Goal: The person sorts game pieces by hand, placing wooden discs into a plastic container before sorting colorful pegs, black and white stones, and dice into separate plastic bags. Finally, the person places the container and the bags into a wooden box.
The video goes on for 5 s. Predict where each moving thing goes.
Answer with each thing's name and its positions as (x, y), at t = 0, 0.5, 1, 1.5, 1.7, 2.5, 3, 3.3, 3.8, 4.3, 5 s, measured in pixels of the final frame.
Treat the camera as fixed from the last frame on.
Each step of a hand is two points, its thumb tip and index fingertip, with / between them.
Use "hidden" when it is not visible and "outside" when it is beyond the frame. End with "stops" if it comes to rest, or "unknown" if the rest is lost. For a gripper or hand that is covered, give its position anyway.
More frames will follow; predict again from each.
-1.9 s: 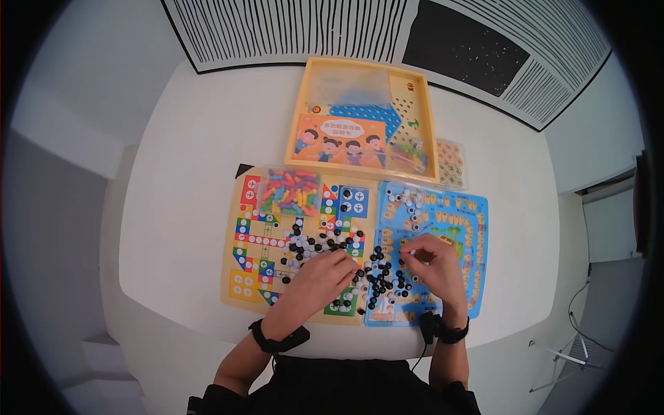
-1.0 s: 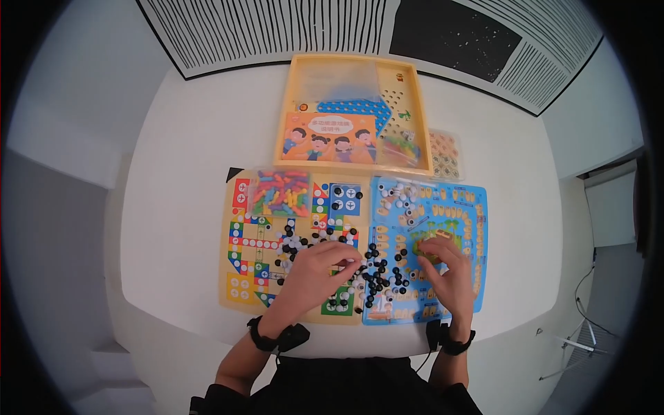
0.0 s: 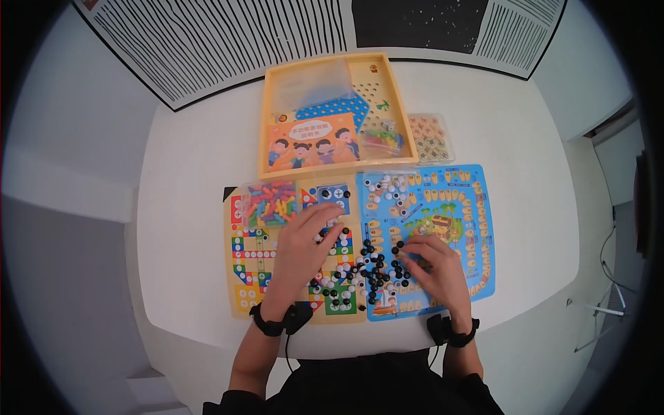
black stone: hidden hidden hidden hidden hidden hidden (392, 261) (389, 257) (348, 211) hidden hidden
left hand: (337, 225)/(340, 212) (326, 215)/(324, 199) (324, 218)/(328, 200) (323, 210)/(327, 202) (322, 209)/(327, 202) (355, 283)/(356, 267) (371, 283)/(377, 268) (370, 283)/(374, 269) (359, 277)/(361, 269) (345, 266)/(345, 258) (345, 270)/(348, 259)
right hand: (406, 262)/(407, 251) (400, 246)/(400, 234) (361, 207)/(359, 205) (384, 200)/(385, 195) (407, 208)/(409, 200) (405, 288)/(399, 259) (399, 264)/(398, 258) (400, 261)/(396, 253) (359, 233)/(359, 214) (407, 266)/(408, 246) (404, 248)/(399, 241)

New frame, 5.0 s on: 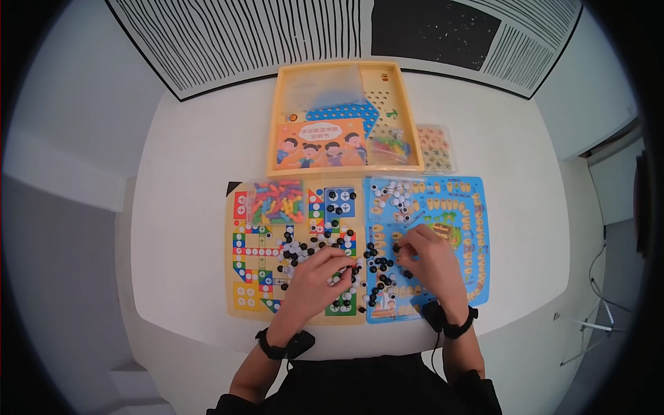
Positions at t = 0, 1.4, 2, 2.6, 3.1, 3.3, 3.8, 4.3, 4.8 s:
left hand: (349, 271)/(353, 261) (346, 273)/(347, 264) (338, 236)/(340, 227) (362, 284)/(364, 273) (360, 277)/(360, 268) (352, 275)/(353, 267) (344, 271)/(345, 261) (339, 276)/(342, 264) (342, 269)/(340, 261)
right hand: (406, 253)/(402, 245) (391, 261)/(389, 255) (405, 255)/(405, 243) (403, 275)/(401, 267) (363, 222)/(361, 213) (384, 229)/(385, 218) (381, 271)/(382, 252) (390, 263)/(387, 253) (371, 227)/(373, 215)

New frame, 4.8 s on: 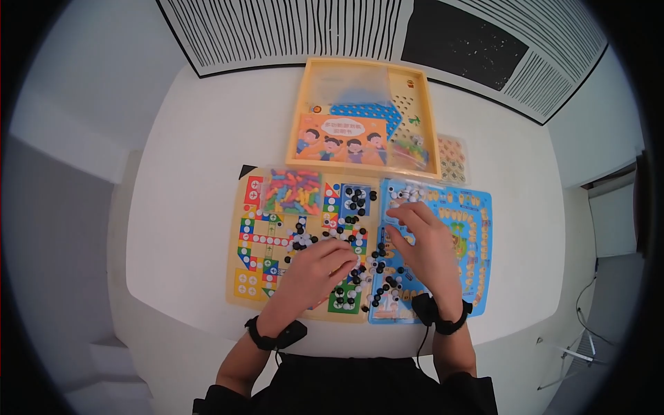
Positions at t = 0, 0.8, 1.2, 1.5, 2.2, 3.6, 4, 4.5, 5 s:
black stone: hidden (375, 255) (376, 254) (375, 254) (372, 194) hidden hidden hidden hidden
black stone: hidden hidden hidden hidden hidden (340, 247) (335, 223) hidden hidden
left hand: (353, 266)/(352, 258) (365, 278)/(369, 266) (358, 261)/(363, 251) (345, 218)/(348, 206) (323, 276)/(322, 265) (343, 254)/(343, 247) (339, 229)/(337, 218) (346, 224)/(350, 208) (347, 298)/(351, 286)
right hand: (389, 227)/(392, 216) (394, 256)/(390, 248) (382, 261)/(379, 249) (382, 261)/(379, 252) (381, 218)/(380, 203) (391, 275)/(389, 268) (392, 273)/(393, 267) (401, 268)/(401, 253) (392, 282)/(390, 273)

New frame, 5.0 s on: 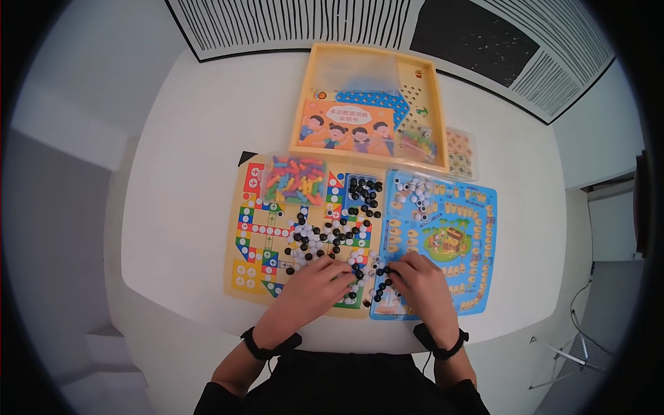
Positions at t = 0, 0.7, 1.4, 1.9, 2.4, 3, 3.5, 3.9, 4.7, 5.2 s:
left hand: (349, 292)/(353, 280) (341, 289)/(345, 279) (342, 282)/(350, 272) (343, 280)/(351, 269) (368, 226)/(370, 209) (328, 280)/(330, 265) (315, 282)/(315, 271) (363, 226)/(363, 210) (336, 270)/(340, 255) (350, 272)/(351, 262)
right hand: (395, 277)/(394, 268) (386, 218)/(390, 202) (401, 280)/(400, 276) (391, 231)/(395, 215) (385, 276)/(392, 266) (395, 270)/(394, 265) (387, 245)/(389, 237) (404, 280)/(407, 270) (369, 274)/(367, 260) (401, 238)/(402, 230)

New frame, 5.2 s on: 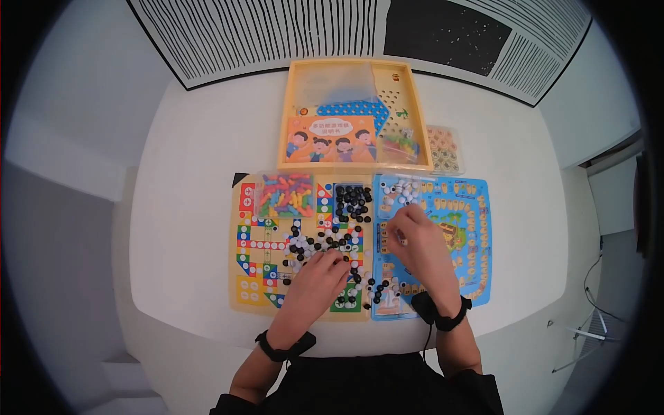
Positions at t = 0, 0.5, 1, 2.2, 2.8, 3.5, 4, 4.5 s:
left hand: (346, 277)/(346, 267) (338, 270)/(339, 256) (340, 271)/(340, 265) (384, 223)/(388, 211) (338, 274)/(339, 260) (319, 272)/(317, 256) (317, 257)/(318, 237) (322, 262)/(323, 246)
right hand: (391, 239)/(391, 231) (380, 269)/(380, 252) (358, 269)/(359, 258) (428, 247)/(432, 235) (407, 240)/(407, 226) (372, 210)/(372, 197) (354, 259)/(349, 238) (368, 254)/(367, 249)

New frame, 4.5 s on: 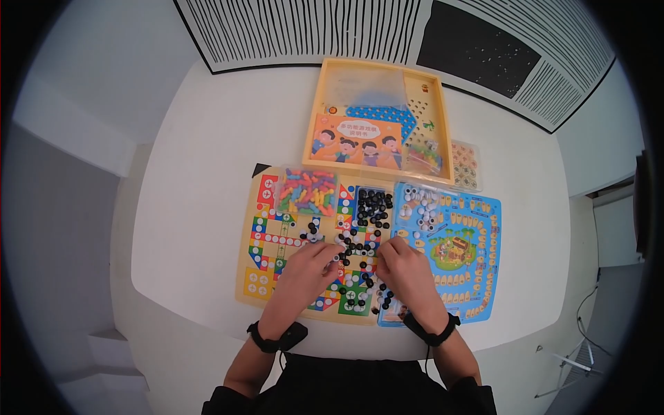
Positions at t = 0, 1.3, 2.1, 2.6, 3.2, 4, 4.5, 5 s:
white stone: hidden hidden (406, 290) (432, 230) hidden hidden hidden hidden
left hand: (337, 263)/(341, 247) (393, 223)/(403, 214) (377, 314)/(385, 295) (366, 279)/(372, 269) (381, 282)/(388, 269) (375, 283)/(380, 272) (370, 285)/(373, 277) (370, 280)/(374, 274)
right hand: (383, 259)/(383, 255) (439, 282)/(443, 271) (408, 299)/(409, 285) (429, 245)/(433, 233) (408, 290)/(409, 279) (417, 248)/(421, 238) (417, 266)/(414, 261) (432, 264)/(434, 253)

